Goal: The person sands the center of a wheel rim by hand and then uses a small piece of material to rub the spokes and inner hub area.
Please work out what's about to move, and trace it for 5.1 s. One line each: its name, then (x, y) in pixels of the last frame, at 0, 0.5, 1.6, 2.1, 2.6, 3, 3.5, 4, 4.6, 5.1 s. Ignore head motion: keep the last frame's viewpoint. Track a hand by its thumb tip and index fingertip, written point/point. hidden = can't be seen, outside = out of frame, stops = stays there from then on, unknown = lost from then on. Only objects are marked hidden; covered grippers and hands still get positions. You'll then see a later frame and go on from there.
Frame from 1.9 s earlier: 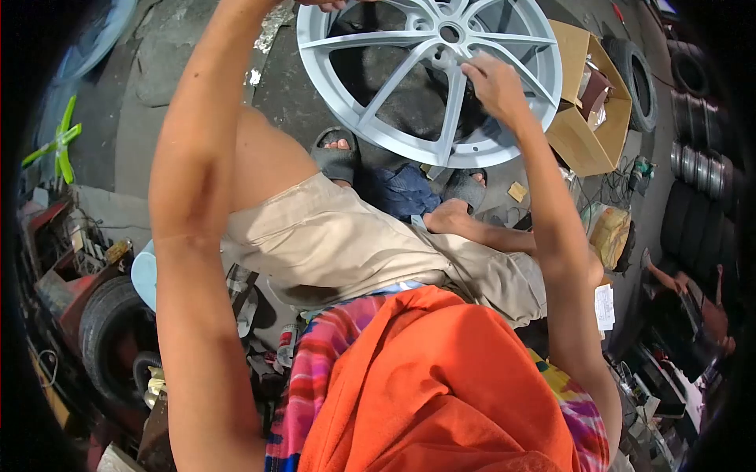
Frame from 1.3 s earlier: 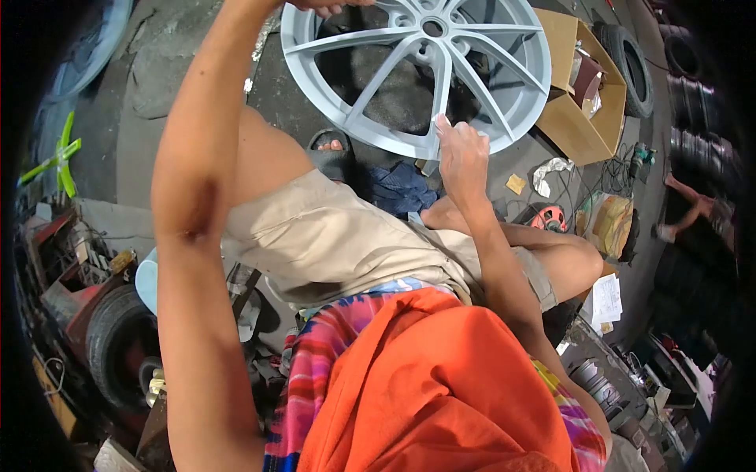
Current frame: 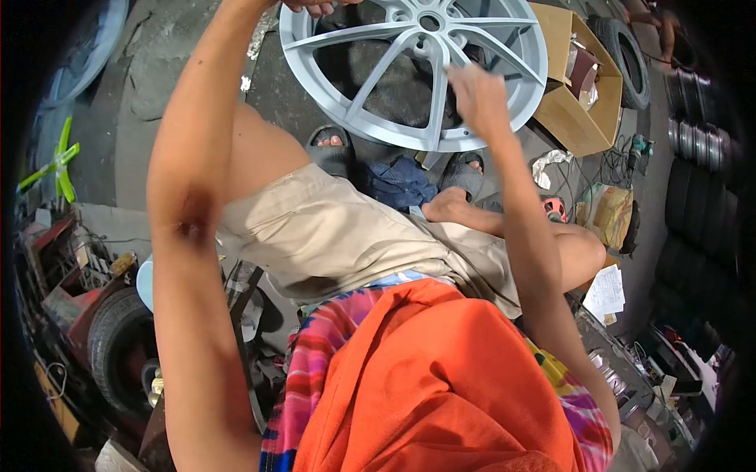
small piece of sandpaper: (450, 71) (439, 105) (479, 82) (516, 52) (500, 84) (430, 68) (427, 30) (432, 38) (425, 52) (428, 39)
left hand: outside/(334, 5) (420, 49)/(422, 32) (418, 138)/(439, 111) (399, 72)/(375, 90) (377, 36)/(337, 49) (392, 29)/(346, 32) stops
right hand: (451, 81)/(446, 71) (447, 127)/(441, 109) (479, 100)/(477, 87) (517, 51)/(514, 51) (499, 87)/(495, 95) (427, 83)/(433, 62) (429, 39)/(435, 33) (433, 39)/(439, 36) (426, 73)/(428, 57) (429, 50)/(431, 40)

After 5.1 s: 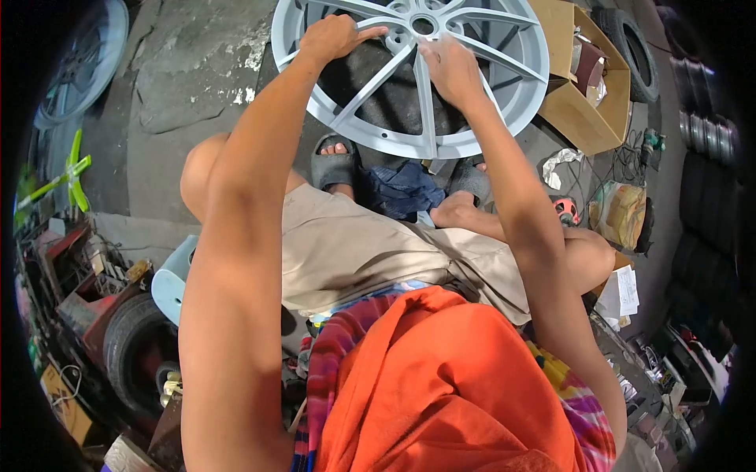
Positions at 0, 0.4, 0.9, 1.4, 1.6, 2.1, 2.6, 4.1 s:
small piece of sandpaper: (423, 42) (439, 168) (439, 173) (430, 160) (440, 162) (433, 159) (433, 137) (427, 131)
left hand: (388, 37)/(344, 39) (386, 37)/(342, 37) (384, 36)/(340, 37) (384, 35)/(342, 38) (382, 34)/(342, 38) (358, 31)/(362, 25) (381, 38)/(340, 37) (382, 39)/(339, 38)
right hand: (425, 54)/(427, 43) (440, 190)/(438, 166) (446, 194)/(438, 167) (442, 187)/(433, 162) (443, 184)/(440, 160) (436, 176)/(435, 154) (436, 165)/(435, 141) (432, 156)/(428, 137)

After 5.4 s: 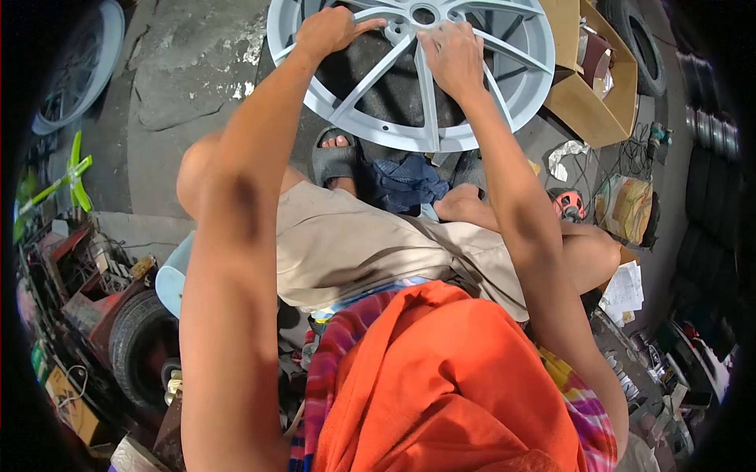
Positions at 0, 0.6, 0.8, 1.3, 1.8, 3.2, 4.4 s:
small piece of sandpaper: (422, 34) (418, 28) (427, 41) (421, 84) (471, 160) (508, 151) (535, 38)
left hand: (380, 27)/(338, 30) (386, 24)/(340, 30) (385, 23)/(339, 29) (385, 26)/(342, 28) (409, 29)/(401, 12) (471, 169)/(472, 138) (290, 9)/(273, 15)
right hand: (422, 43)/(425, 40) (423, 39)/(424, 36) (426, 46)/(426, 40) (429, 100)/(424, 88) (468, 174)/(468, 164) (504, 159)/(504, 151) (538, 29)/(535, 36)

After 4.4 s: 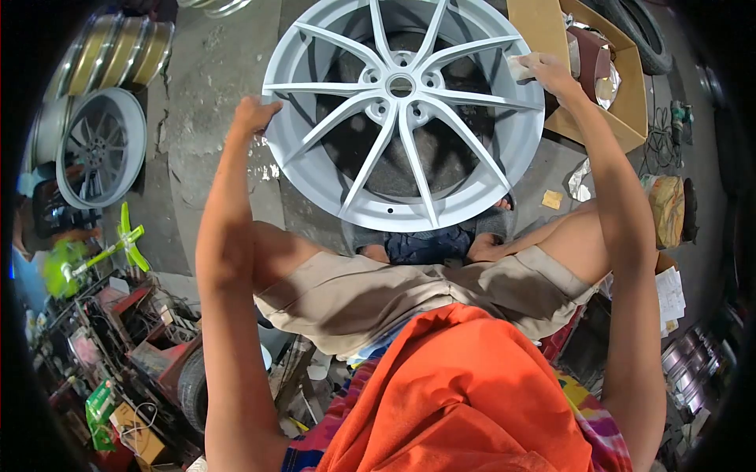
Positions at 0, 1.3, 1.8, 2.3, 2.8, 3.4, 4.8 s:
light gray spoked wheel rim: (400, 93) (437, 121) (445, 122) (435, 112) (436, 118) (424, 113) (435, 115)
small piece of sandpaper: (520, 67) (509, 159) (459, 90) (438, 117) (441, 102) (447, 90) (451, 153)
left hand: (282, 105)/(271, 111) outside outside outside outside outside outside
right hand: (519, 57)/(520, 64) (500, 173)/(495, 164) (460, 116)/(460, 108) (442, 119)/(441, 118) (444, 114)/(443, 108) (454, 111)/(448, 102) (450, 164)/(460, 161)

